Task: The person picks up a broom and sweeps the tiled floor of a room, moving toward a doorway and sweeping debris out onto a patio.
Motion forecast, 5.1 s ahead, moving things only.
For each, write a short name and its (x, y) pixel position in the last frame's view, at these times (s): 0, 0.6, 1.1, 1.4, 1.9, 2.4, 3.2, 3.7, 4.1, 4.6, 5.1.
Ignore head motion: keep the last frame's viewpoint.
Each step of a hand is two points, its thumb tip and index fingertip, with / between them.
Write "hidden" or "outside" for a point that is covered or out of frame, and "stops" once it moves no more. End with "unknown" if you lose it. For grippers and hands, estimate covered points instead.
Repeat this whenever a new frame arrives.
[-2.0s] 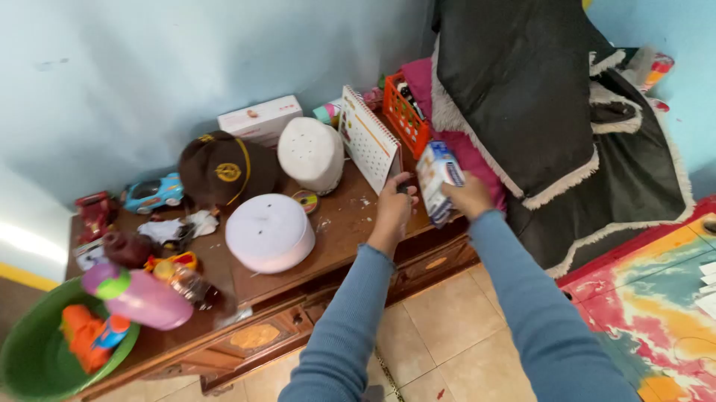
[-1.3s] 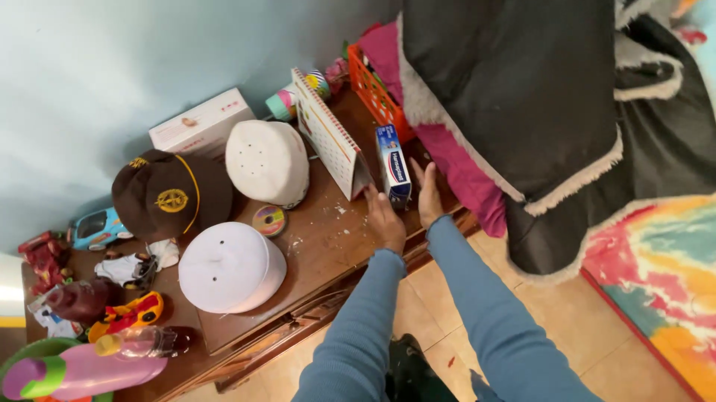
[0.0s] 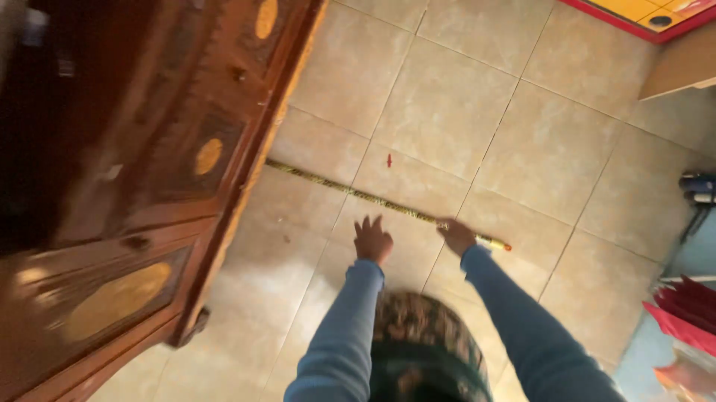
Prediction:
red broom with leopard-print handle: (375, 200) (375, 200) (375, 200) (352, 190) (382, 190) (494, 203) (564, 43) outside (426, 105) outside hidden
left hand: (385, 232)/(380, 213) (372, 202)/(366, 187) (366, 183)/(368, 182) (352, 192)/(354, 190) (360, 203)/(358, 195) (273, 158)/(273, 155) outside (269, 98)/(268, 85) (319, 110)/(321, 101) outside unknown
right hand: (433, 222)/(435, 213) (388, 161)/(393, 151) (373, 186)/(371, 184) (388, 202)/(388, 191) (431, 210)/(433, 205) (529, 208)/(531, 199) (475, 70)/(483, 49) (442, 62)/(447, 56) (449, 136)/(458, 148) (476, 150)/(473, 112) (400, 122)/(451, 61)

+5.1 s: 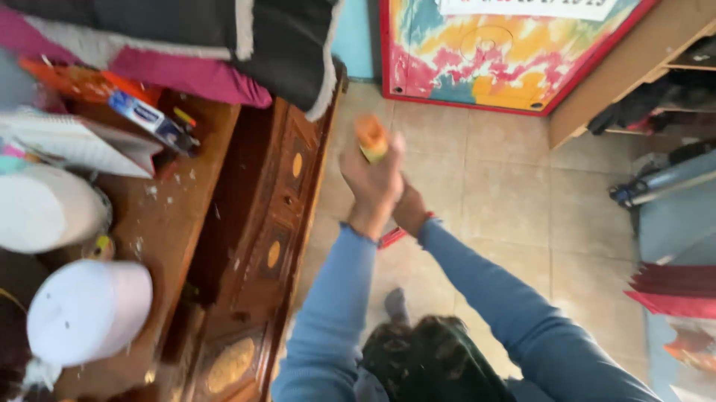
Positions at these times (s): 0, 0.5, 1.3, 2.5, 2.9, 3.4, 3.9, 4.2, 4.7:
red broom with leopard-print handle: (386, 184) (388, 133) (439, 136) (567, 121) (599, 168) (601, 192) (424, 127) (398, 148) (440, 161)
left hand: (389, 131)/(374, 125) (404, 140)/(395, 141) (452, 105)/(438, 118) (618, 137)/(603, 134) (696, 124)/(662, 125) (682, 127)/(659, 127) (475, 127)/(462, 126) (437, 147)/(429, 150) (468, 124)/(452, 133)
right hand: (384, 198)/(397, 171) (381, 142)/(384, 135) (425, 149)/(425, 154) (534, 133)/(537, 132) (556, 178)/(570, 180) (560, 215)/(570, 218) (407, 140)/(414, 137) (386, 157)/(390, 153) (419, 169)/(424, 171)

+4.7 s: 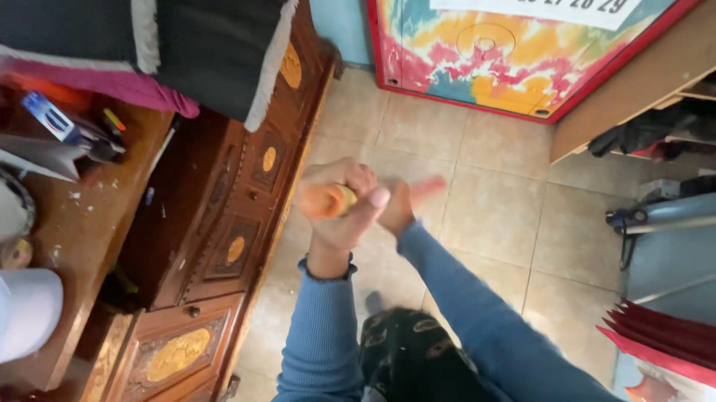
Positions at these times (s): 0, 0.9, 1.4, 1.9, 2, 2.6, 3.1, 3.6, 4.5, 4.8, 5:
red broom with leopard-print handle: (383, 197) (292, 248) (303, 374) (263, 379) outside outside outside outside outside outside outside
left hand: (376, 186)/(356, 196) (314, 280)/(295, 294) (232, 385)/(226, 389) outside outside outside outside outside outside outside outside
right hand: (368, 196)/(375, 198) (306, 250)/(304, 246) (332, 354)/(336, 345) (281, 339)/(278, 338) (299, 377)/(305, 366) outside outside outside outside outside outside

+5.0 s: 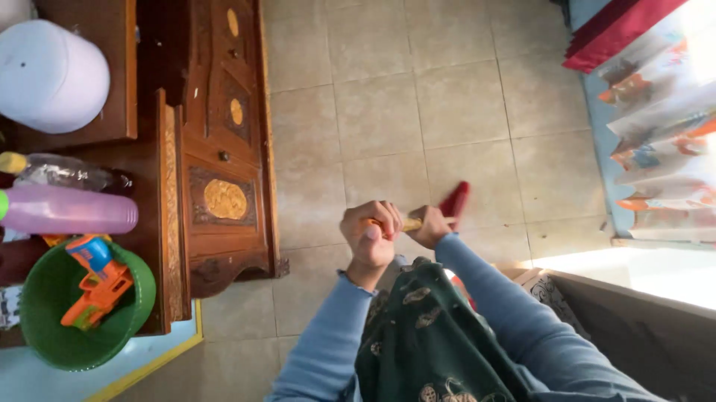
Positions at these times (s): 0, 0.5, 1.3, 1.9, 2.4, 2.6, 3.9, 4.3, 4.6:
red broom with leopard-print handle: (411, 224) (445, 75) (658, 132) outside outside outside (675, 32) (714, 149) outside
left hand: (372, 231)/(386, 233) (468, 3)/(450, 47) outside outside outside outside outside outside outside
right hand: (405, 227)/(412, 224) (414, 109)/(416, 103) (588, 163)/(591, 166) (636, 148)/(639, 154) (623, 40)/(629, 46) (639, 79)/(630, 87) (576, 75)/(581, 76) (625, 178)/(631, 183) (657, 190)/(659, 193)

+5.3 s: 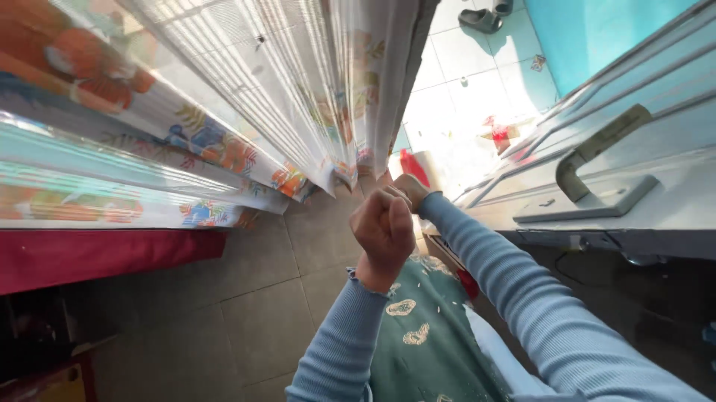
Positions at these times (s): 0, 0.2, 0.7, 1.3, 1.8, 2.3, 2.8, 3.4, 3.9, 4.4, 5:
red broom with leopard-print handle: (399, 190) (420, 177) (418, 194) (414, 252) (474, 383) outside outside outside outside outside outside
left hand: (400, 195)/(401, 211) (417, 220)/(409, 233) (426, 267)/(404, 254) (474, 333)/(441, 305) outside outside outside outside outside outside outside
right hand: (384, 195)/(384, 191) (419, 170)/(424, 168) (405, 180)/(412, 181) (414, 210)/(404, 196) (441, 296)/(440, 293) outside outside outside outside outside outside

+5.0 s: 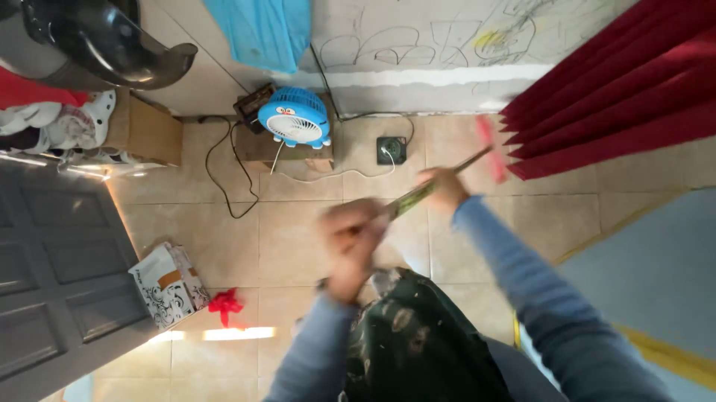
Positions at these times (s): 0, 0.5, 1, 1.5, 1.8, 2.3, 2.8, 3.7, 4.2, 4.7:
red broom with leopard-print handle: (416, 194) (392, 214) (304, 273) (324, 233) (267, 240) (427, 116) (423, 96) (404, 270) (336, 302) (279, 321)
left hand: (378, 224)/(372, 223) (381, 238)/(374, 251) outside (299, 248)/(284, 272) (172, 301)/(153, 324) (394, 88)/(378, 114) (398, 55)/(381, 96) outside (336, 383)/outside outside
right hand: (415, 194)/(419, 190) (382, 220)/(397, 217) (320, 256)/(316, 254) (331, 238)/(330, 235) (293, 237)/(297, 230) (416, 136)/(420, 133) (406, 132)/(424, 122) (396, 259)/(409, 248) (332, 285)/(343, 277) (294, 286)/(297, 283)

